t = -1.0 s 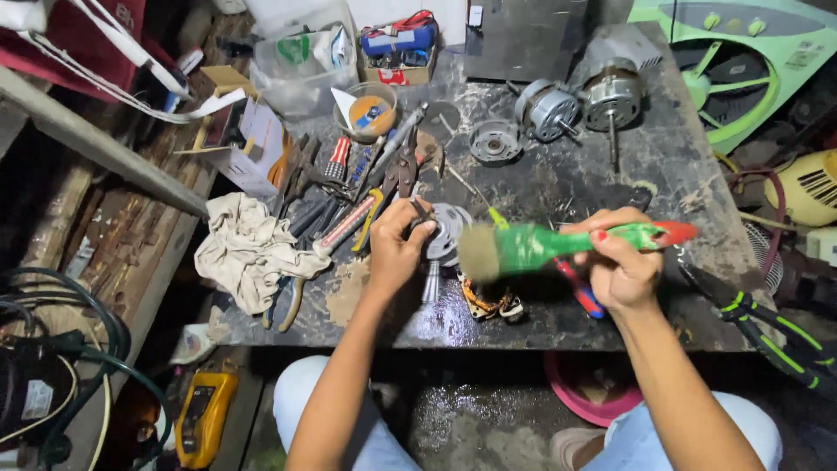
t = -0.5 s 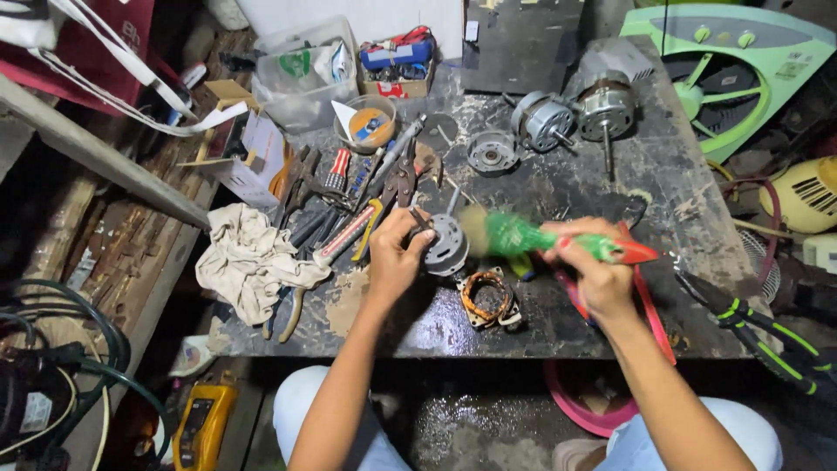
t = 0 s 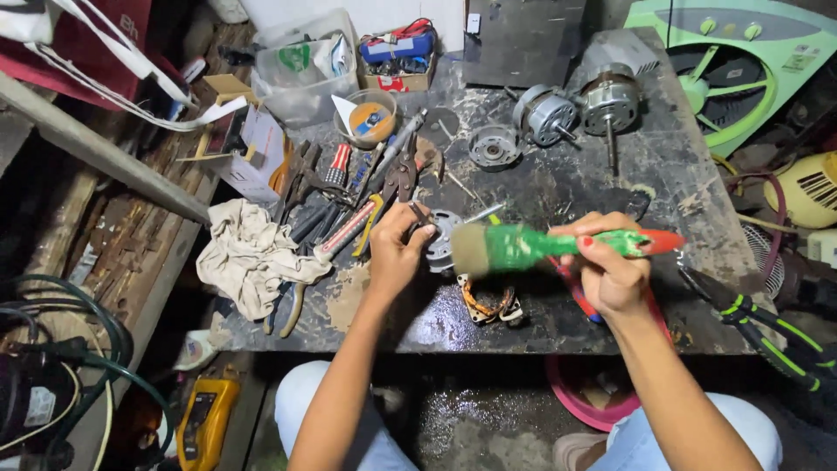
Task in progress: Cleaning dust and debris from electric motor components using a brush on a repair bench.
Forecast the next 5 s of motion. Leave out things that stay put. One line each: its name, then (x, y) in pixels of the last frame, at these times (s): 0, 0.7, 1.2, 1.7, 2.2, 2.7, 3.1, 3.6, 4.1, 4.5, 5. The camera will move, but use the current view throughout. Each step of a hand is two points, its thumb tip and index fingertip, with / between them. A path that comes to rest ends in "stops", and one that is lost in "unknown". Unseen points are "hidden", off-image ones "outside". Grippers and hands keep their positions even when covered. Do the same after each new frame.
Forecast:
green paintbrush with red tip: (565, 245) (576, 239) (562, 235) (573, 250) (566, 236) (570, 247) (580, 233) (557, 249) (576, 230) (560, 231) (551, 259)
right hand: (580, 242)/(580, 238) (592, 231)/(591, 228) (566, 235)/(569, 229) (590, 247)/(586, 240) (571, 239)/(574, 236) (580, 243)/(580, 238) (595, 230)/(594, 227) (559, 252)/(559, 248) (583, 234)/(585, 228) (561, 233)/(565, 228) (566, 248)/(565, 245)

